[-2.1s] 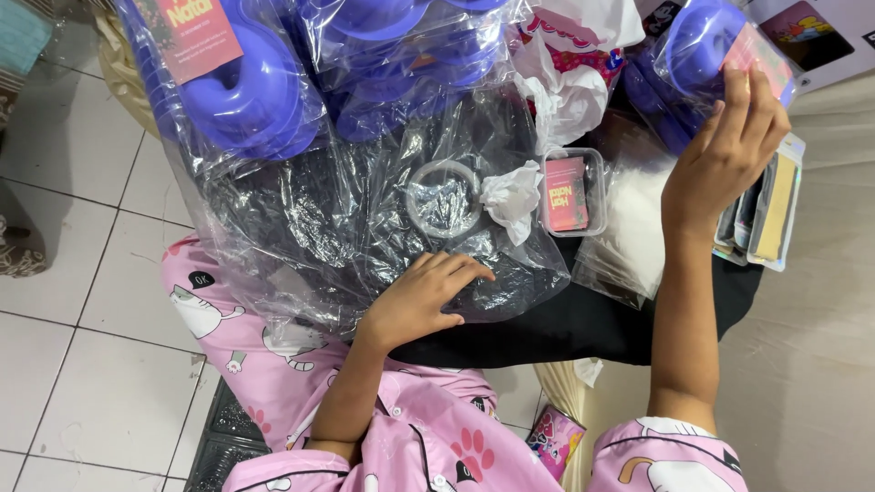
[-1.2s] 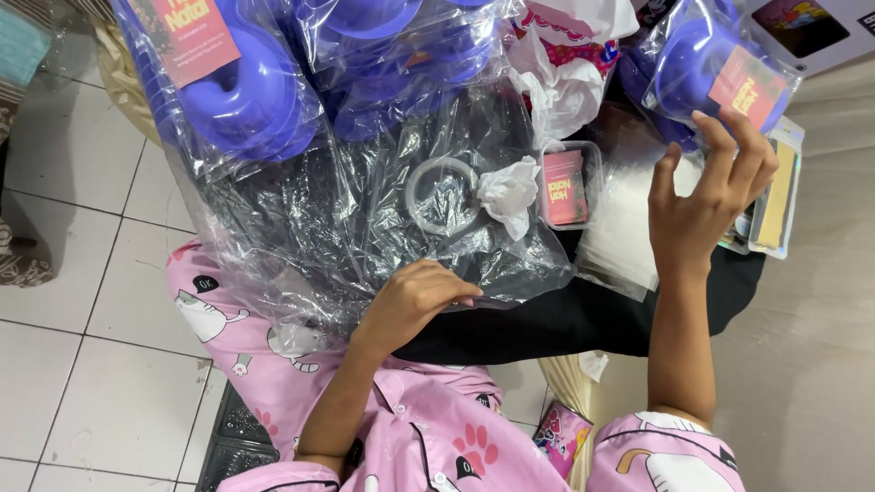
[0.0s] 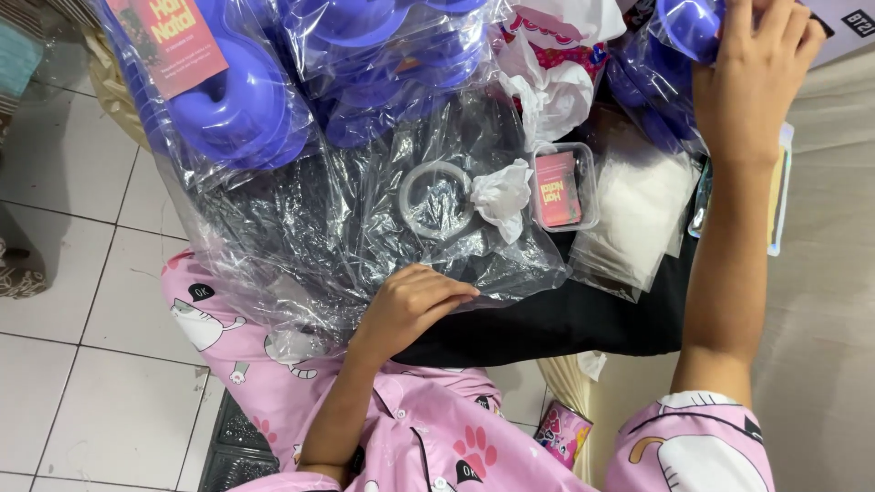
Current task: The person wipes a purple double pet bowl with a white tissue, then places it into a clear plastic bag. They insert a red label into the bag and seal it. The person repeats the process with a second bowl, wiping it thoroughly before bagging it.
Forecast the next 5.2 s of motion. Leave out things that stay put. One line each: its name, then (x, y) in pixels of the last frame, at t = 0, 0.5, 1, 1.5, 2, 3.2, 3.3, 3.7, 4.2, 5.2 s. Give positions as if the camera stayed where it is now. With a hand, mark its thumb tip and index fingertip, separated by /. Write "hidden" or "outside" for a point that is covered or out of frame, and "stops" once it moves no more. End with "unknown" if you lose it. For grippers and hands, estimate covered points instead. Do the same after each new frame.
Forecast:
bagged purple double bowl with red label: (708, 25) (660, 64) (662, 69) (671, 78) stops
large clear plastic bag: (386, 191) (385, 192) (385, 191) (385, 190) (368, 189) (377, 193) stops
purple double pet bowl: hidden hidden hidden hidden hidden (463, 364) (454, 292) (429, 217) (445, 213) (456, 219)
crumpled white tissue: (502, 197) (502, 197) (502, 197) (502, 197) (502, 197) (502, 197) (502, 197) (502, 197) (514, 196) (440, 249)
left hand: (463, 303)/(475, 292) (463, 303)/(474, 291) (461, 305)/(472, 291) (446, 293)/(457, 290) (460, 340)/(477, 339) (438, 291)/(433, 246) (410, 274)/(389, 223) (394, 279)/(375, 226) (456, 279)/(413, 200) (456, 286)/(427, 212)
right hand: (722, 62)/outside (617, 79)/(659, 27) (643, 81)/(692, 21) (441, 318)/(432, 307) (357, 170)/(334, 153) (513, 296)/(498, 265) (495, 228)/(486, 201) (506, 193)/(494, 160) (517, 189)/(508, 183) (456, 249)/(443, 243)

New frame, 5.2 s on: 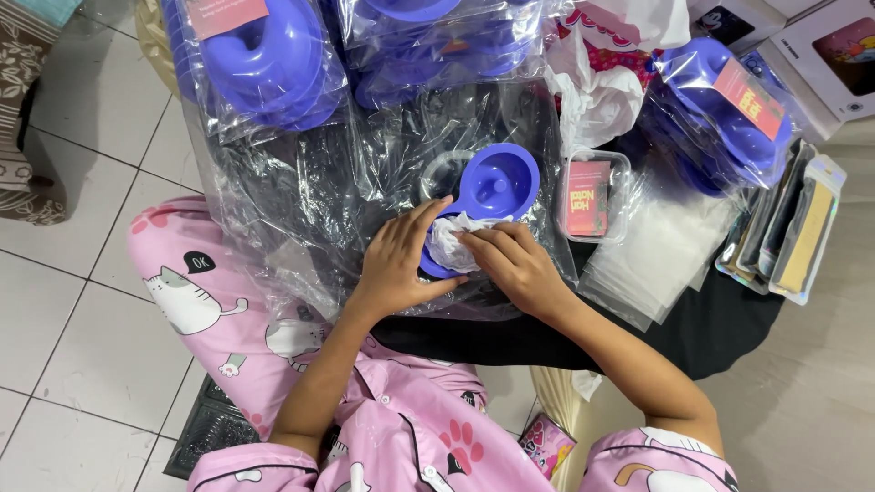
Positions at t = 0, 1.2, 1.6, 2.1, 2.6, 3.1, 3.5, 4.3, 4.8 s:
crumpled white tissue: (455, 241) (502, 192) (508, 179) (505, 183) (507, 188) (509, 194) (492, 183) (507, 201) (519, 196)
left hand: (464, 281)/(447, 201) (458, 286)/(452, 207) (458, 286)/(452, 208) (456, 286)/(453, 208) (458, 288)/(452, 208) (456, 288)/(452, 209) (457, 288)/(454, 208) (456, 294)/(459, 216) (460, 293)/(458, 213)
right hand: (471, 244)/(459, 235) (501, 217)/(492, 212) (511, 210)/(502, 203) (504, 213)/(498, 210) (509, 213)/(500, 209) (536, 217)/(531, 190) (509, 217)/(498, 192) (512, 217)/(522, 212) (527, 213)/(520, 206)

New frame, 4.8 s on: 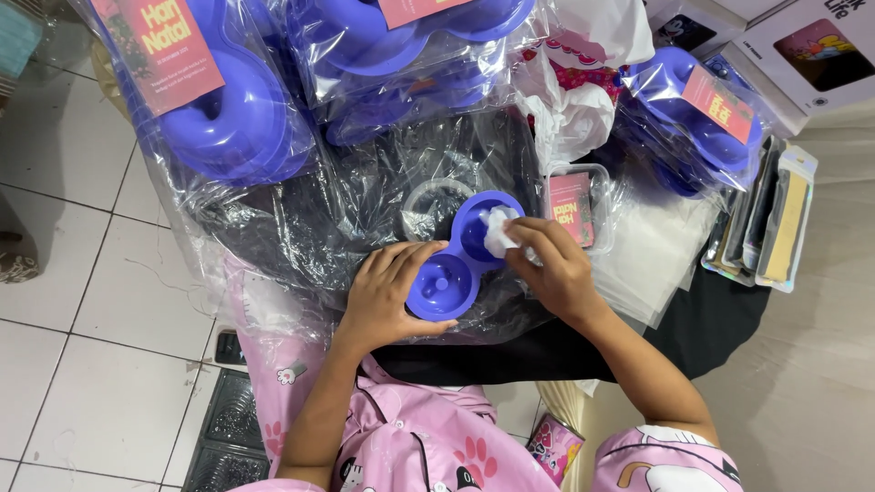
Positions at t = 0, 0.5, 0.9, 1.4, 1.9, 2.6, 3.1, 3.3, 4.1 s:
crumpled white tissue: (500, 231) (475, 225) (489, 245) (486, 224) (494, 240) (482, 224) (456, 252) (455, 249) (508, 198)
right hand: (511, 237)/(503, 232) (476, 249)/(476, 217) (478, 279)/(488, 263) (498, 247)/(497, 222) (492, 250)/(506, 245) (481, 248)/(487, 220) (455, 284)/(447, 264) (466, 272)/(449, 260) (493, 223)/(504, 195)

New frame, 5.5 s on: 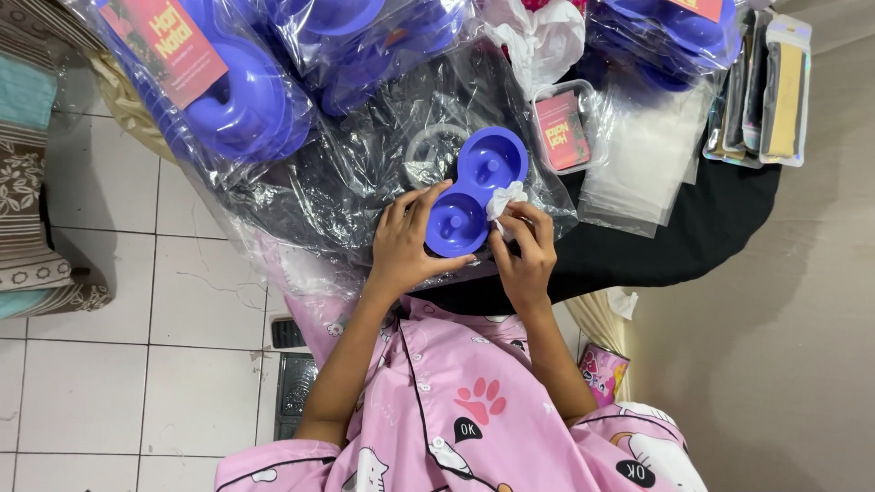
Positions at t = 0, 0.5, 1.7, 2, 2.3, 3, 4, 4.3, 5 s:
crumpled white tissue: (506, 204) (481, 179) (461, 148) (460, 161) (457, 164) (483, 132) (449, 196) (457, 236) (484, 185)
left hand: (471, 262)/(446, 184) (465, 259)/(435, 183) (467, 262)/(438, 187) (464, 264)/(438, 188) (464, 265)/(439, 189) (465, 261)/(442, 188) (463, 265)/(441, 189) (453, 260)/(440, 191) (465, 259)/(437, 187)
right hand: (498, 220)/(499, 216) (479, 203)/(470, 193) (462, 181)/(452, 156) (446, 154)/(452, 148) (454, 190)/(447, 170) (481, 137)/(478, 132) (442, 210)/(433, 205) (448, 251)/(432, 249) (484, 197)/(475, 193)

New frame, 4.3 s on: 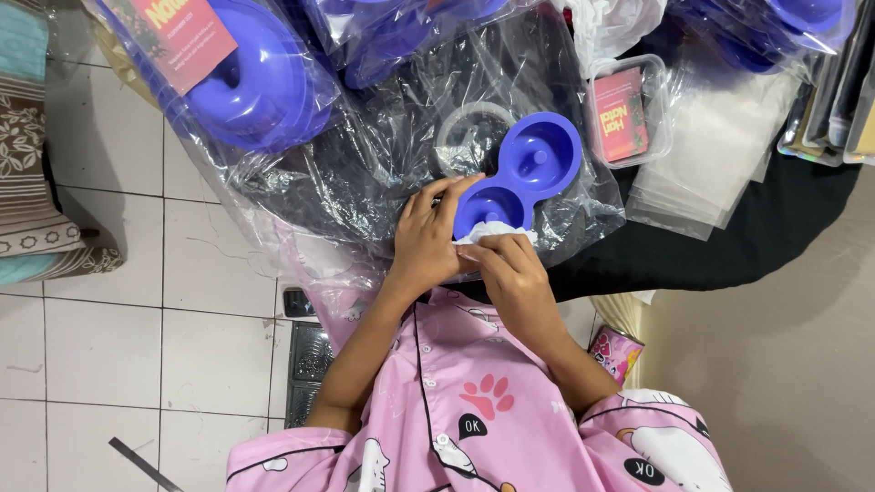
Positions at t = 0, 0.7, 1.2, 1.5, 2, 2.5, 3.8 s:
crumpled white tissue: (492, 234) (528, 179) (541, 186) (576, 157) (569, 157) (570, 150) (542, 181)
left hand: (484, 256)/(475, 180) (499, 259)/(473, 177) (501, 258)/(473, 177) (501, 259)/(476, 179) (503, 256)/(478, 176) stops
right hand: (481, 250)/(464, 247) (527, 192)/(517, 188) (530, 199)/(527, 194) (568, 156)/(570, 152) (545, 171)/(550, 145) (552, 149)/(551, 141) (553, 155)/(538, 147)

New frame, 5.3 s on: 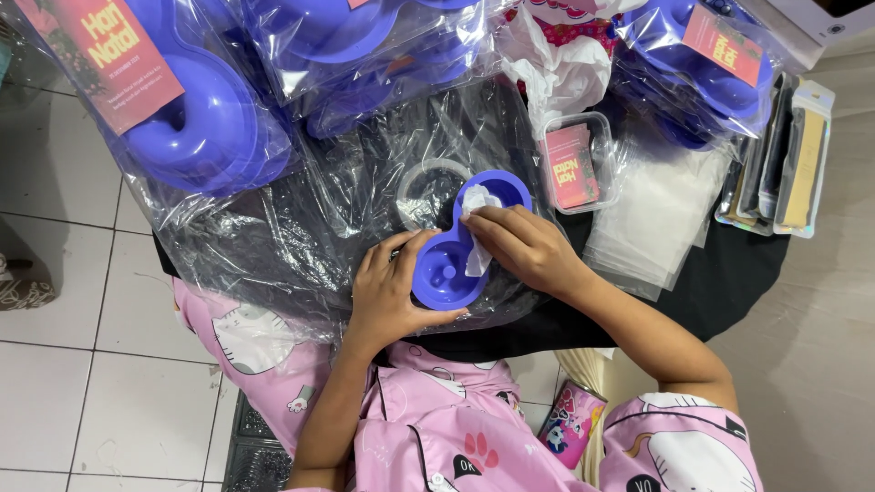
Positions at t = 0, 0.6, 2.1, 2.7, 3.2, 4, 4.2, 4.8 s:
crumpled white tissue: (480, 223) (487, 226) (496, 194) (474, 220) (504, 212) (511, 201) (507, 203) (498, 192)
right hand: (477, 224)/(466, 221) (479, 243)/(502, 240) (501, 214)/(525, 188) (475, 246)/(477, 229) (504, 212)/(516, 210) (516, 213)/(512, 210) (509, 212)/(506, 198) (483, 227)/(474, 202)

